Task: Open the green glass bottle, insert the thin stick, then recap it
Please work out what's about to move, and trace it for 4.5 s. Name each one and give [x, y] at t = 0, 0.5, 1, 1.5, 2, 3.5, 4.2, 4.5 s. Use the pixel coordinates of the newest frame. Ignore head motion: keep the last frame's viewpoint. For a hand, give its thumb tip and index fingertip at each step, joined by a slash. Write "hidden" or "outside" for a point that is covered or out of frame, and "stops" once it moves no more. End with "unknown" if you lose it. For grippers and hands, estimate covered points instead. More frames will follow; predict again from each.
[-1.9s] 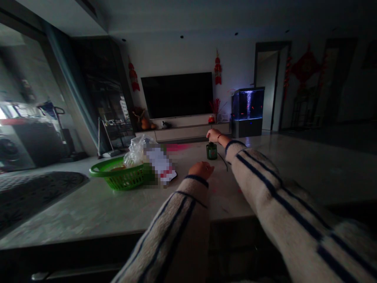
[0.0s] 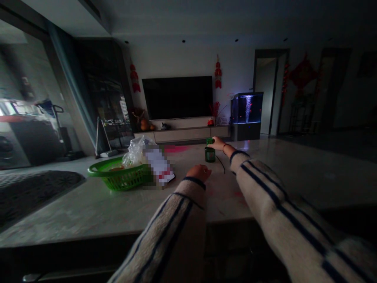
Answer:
green glass bottle: [210, 155] [209, 157] [214, 163] [213, 162] hidden [211, 160] [214, 157] [215, 157]
shiny green bottle cap: [210, 141] [209, 145] [215, 149] [213, 149] hidden [210, 148] [214, 146] [214, 145]
left hand: [210, 171]/[207, 175] [207, 171]/[204, 174] [218, 176]/[208, 166] [218, 170]/[211, 164] unknown
right hand: [208, 147]/[209, 144] [207, 157]/[207, 152] [221, 160]/[210, 151] [232, 136]/[221, 144] [233, 137]/[224, 143] [222, 139]/[217, 145] [222, 165]/[221, 163] [226, 166]/[224, 166]

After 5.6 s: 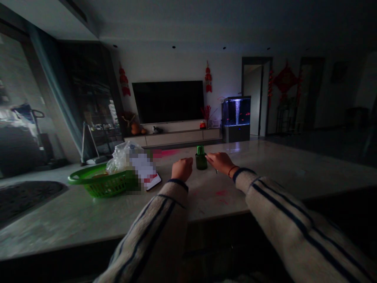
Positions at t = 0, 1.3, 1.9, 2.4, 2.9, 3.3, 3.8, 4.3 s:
left hand: [190, 164]/[192, 167] [185, 150]/[189, 169] [188, 159]/[188, 164] stops
right hand: [206, 158]/[209, 161] [219, 144]/[223, 160] [201, 148]/[207, 143] [192, 156]/[203, 146] [194, 160]/[201, 151] stops

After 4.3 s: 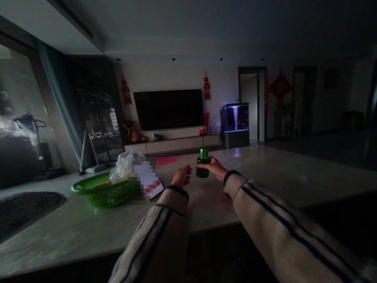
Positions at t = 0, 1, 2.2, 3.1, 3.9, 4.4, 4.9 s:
green glass bottle: [203, 168] [195, 168] [197, 171] [192, 169] stops
left hand: [190, 165]/[191, 170] [190, 166]/[197, 166] [190, 170]/[197, 171] [185, 169]/[191, 167] [188, 169]/[195, 169] stops
right hand: [198, 166]/[202, 160] [193, 166]/[194, 160] [200, 152]/[203, 155] [201, 153]/[202, 153] [198, 157]/[199, 154] [198, 158]/[200, 153] [199, 159]/[199, 151]

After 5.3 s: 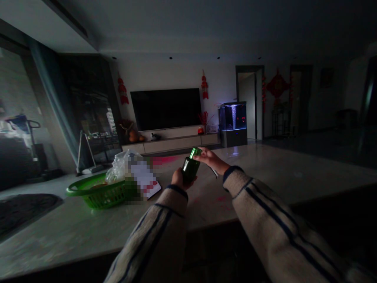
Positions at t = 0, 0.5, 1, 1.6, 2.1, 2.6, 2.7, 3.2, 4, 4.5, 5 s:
right hand: [194, 158]/[195, 152] [192, 157]/[198, 156] [200, 161]/[196, 155] [193, 160]/[198, 159] [196, 160]/[197, 158] [193, 161]/[194, 160] [193, 161]/[195, 160] [197, 162]/[197, 157] [195, 161]/[197, 160] [199, 163]/[200, 157] [196, 162]/[196, 160]

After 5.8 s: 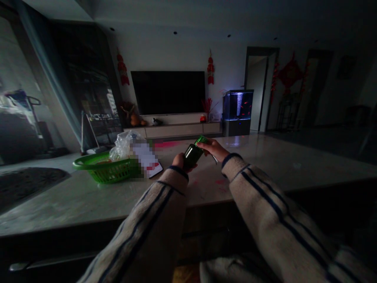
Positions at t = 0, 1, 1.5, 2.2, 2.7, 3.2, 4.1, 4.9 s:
green glass bottle: [192, 155] [192, 154] [192, 154] [192, 155] [193, 156] [198, 156] [202, 161] [201, 161]
shiny green bottle cap: [202, 141] [215, 136] [223, 149] [228, 158] stops
right hand: [197, 145]/[199, 146] [206, 137]/[209, 140] [219, 155]/[219, 148] [219, 152]/[223, 143] [199, 156]/[198, 151] [200, 156]/[199, 152] [201, 162]/[203, 154] [214, 163]/[215, 160]

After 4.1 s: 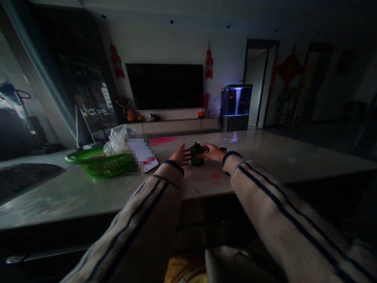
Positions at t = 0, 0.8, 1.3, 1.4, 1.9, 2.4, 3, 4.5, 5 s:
thin dark stick: hidden [207, 149] [206, 154] [206, 155] [196, 136] [196, 136] [196, 138] [211, 136] [220, 129]
left hand: [184, 143]/[193, 150] [184, 144]/[192, 151] [186, 145]/[192, 151] [187, 146]/[192, 151] [178, 148]/[178, 144] [177, 146]/[175, 143] [178, 145]/[178, 143] [190, 150]/[191, 148] [195, 156]/[192, 147]
right hand: [197, 157]/[199, 149] [210, 158]/[211, 155] unknown

